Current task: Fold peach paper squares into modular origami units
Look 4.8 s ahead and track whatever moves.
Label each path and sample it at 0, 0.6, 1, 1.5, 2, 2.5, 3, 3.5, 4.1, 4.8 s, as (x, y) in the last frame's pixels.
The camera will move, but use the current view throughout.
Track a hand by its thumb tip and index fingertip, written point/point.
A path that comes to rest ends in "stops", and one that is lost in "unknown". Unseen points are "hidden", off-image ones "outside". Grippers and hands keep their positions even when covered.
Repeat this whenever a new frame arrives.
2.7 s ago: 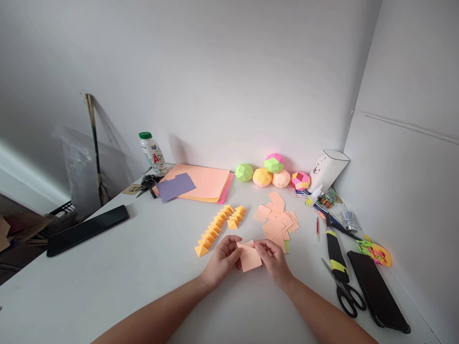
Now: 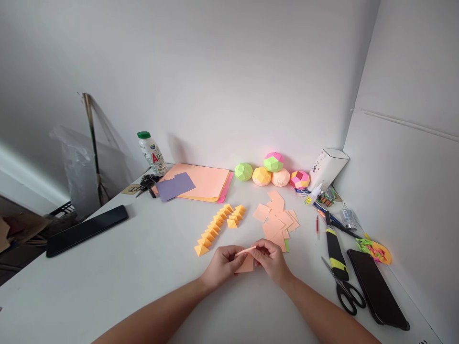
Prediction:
left hand: (248, 253)/(250, 261) (247, 254)/(249, 262) (248, 255)/(249, 262) (248, 255)/(249, 262) (249, 253)/(249, 260) (249, 251)/(248, 258) (248, 250)/(246, 257) (248, 251)/(243, 260) (243, 245)/(239, 254) (245, 253)/(240, 259)

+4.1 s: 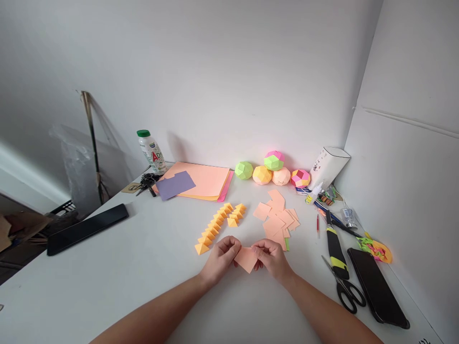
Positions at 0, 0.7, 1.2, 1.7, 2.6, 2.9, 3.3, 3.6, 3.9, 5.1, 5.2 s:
peach paper square: (247, 259) (245, 262) (246, 262) (244, 259) (245, 255) (245, 253) (248, 257) (248, 255) (245, 248) (244, 242) (245, 242)
left hand: (243, 244)/(240, 253) (246, 252)/(241, 258) (247, 253)/(242, 258) (242, 248)/(237, 253) (240, 240)/(239, 246) (242, 240)/(245, 248) (247, 250)/(246, 242) (248, 251)/(247, 243) (245, 246)/(241, 239) (242, 239)/(242, 252) (242, 240)/(242, 253)
right hand: (253, 248)/(252, 254) (252, 250)/(251, 258) (250, 254)/(250, 258) (258, 249)/(259, 253) (255, 244)/(254, 246) (254, 245)/(253, 243) (254, 246)/(251, 242) (251, 249)/(249, 244) (251, 250)/(255, 258) (250, 254)/(247, 257) (251, 253)/(246, 257)

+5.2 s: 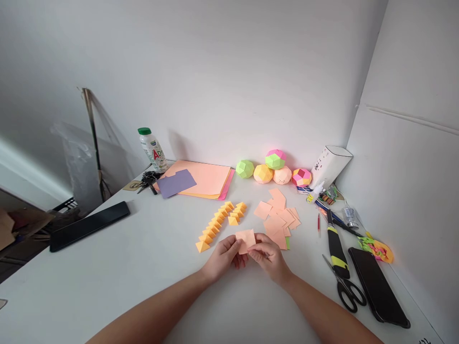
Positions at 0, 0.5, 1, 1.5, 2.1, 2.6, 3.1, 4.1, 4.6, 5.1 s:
left hand: (243, 238)/(243, 251) (250, 248)/(250, 254) (251, 249)/(250, 255) (249, 245)/(247, 252) (248, 245)/(247, 251) (250, 248)/(247, 259) (250, 249)/(246, 258) (250, 252)/(246, 260) (248, 259)/(244, 265) (247, 253)/(245, 258)
right hand: (252, 252)/(247, 255) (251, 249)/(253, 254) (251, 250)/(253, 256) (253, 245)/(256, 241) (253, 245)/(255, 256) (253, 246)/(255, 258) (253, 247)/(255, 258) (251, 254)/(252, 256) (254, 259)/(256, 261) (255, 249)/(257, 252)

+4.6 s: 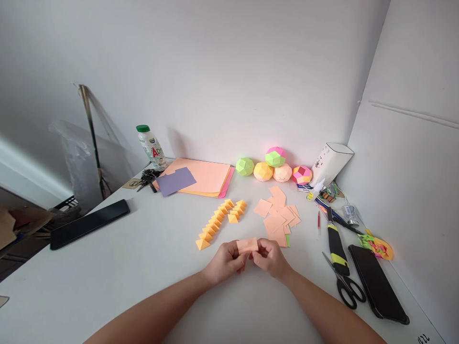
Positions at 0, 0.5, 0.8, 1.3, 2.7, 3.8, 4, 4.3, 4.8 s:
peach paper square: (247, 246) (245, 242) (247, 242) (250, 235) (250, 251) stops
left hand: (248, 257)/(244, 262) (247, 251)/(245, 255) (248, 255)/(247, 257) (246, 243)/(239, 244) (247, 249)/(253, 240) (249, 248)/(256, 247) (249, 249)/(256, 248) (248, 248)/(254, 252) (248, 247)/(250, 255)
right hand: (254, 256)/(256, 258) (255, 246)/(258, 249) (251, 248)/(255, 256) (255, 242)/(260, 250) (251, 251)/(266, 254) (253, 245)/(254, 245) (253, 245)/(254, 247) (253, 246)/(254, 249) (256, 243)/(254, 250)

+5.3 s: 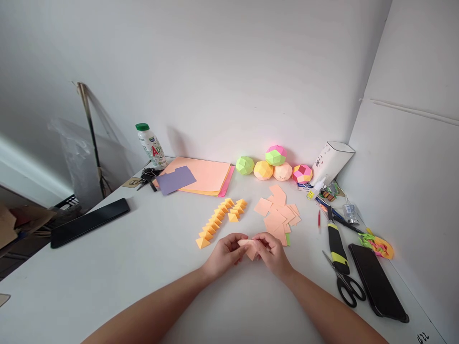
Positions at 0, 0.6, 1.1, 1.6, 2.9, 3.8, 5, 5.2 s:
peach paper square: (250, 248) (251, 253) (251, 254) (251, 251) (251, 258) (249, 246) stops
left hand: (250, 244)/(249, 243) (249, 244)/(247, 246) (249, 243)/(244, 249) (241, 238)/(238, 245) (248, 250)/(244, 254) (240, 231)/(238, 240) (247, 248)/(250, 236) (246, 247)/(249, 235)
right hand: (254, 242)/(251, 243) (253, 245)/(247, 246) (253, 246)/(248, 249) (253, 243)/(249, 247) (253, 250)/(255, 254) (256, 241)/(253, 243) (251, 247)/(250, 236) (251, 247)/(251, 239)

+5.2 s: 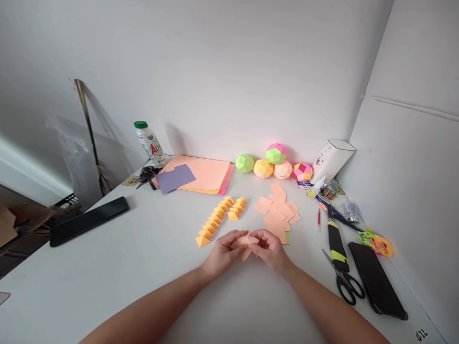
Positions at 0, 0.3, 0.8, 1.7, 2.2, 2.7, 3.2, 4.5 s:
left hand: (246, 245)/(249, 234) (245, 244)/(248, 232) (247, 248)/(251, 233) (248, 246)/(252, 239) (249, 244)/(251, 246) (249, 245)/(248, 253) (249, 245)/(245, 255) (250, 244)/(249, 248)
right hand: (251, 245)/(251, 237) (252, 242)/(252, 238) (252, 243)/(257, 250) (252, 244)/(257, 252) (252, 243)/(257, 249) (253, 243)/(253, 245) (253, 242)/(255, 247) (251, 244)/(249, 246)

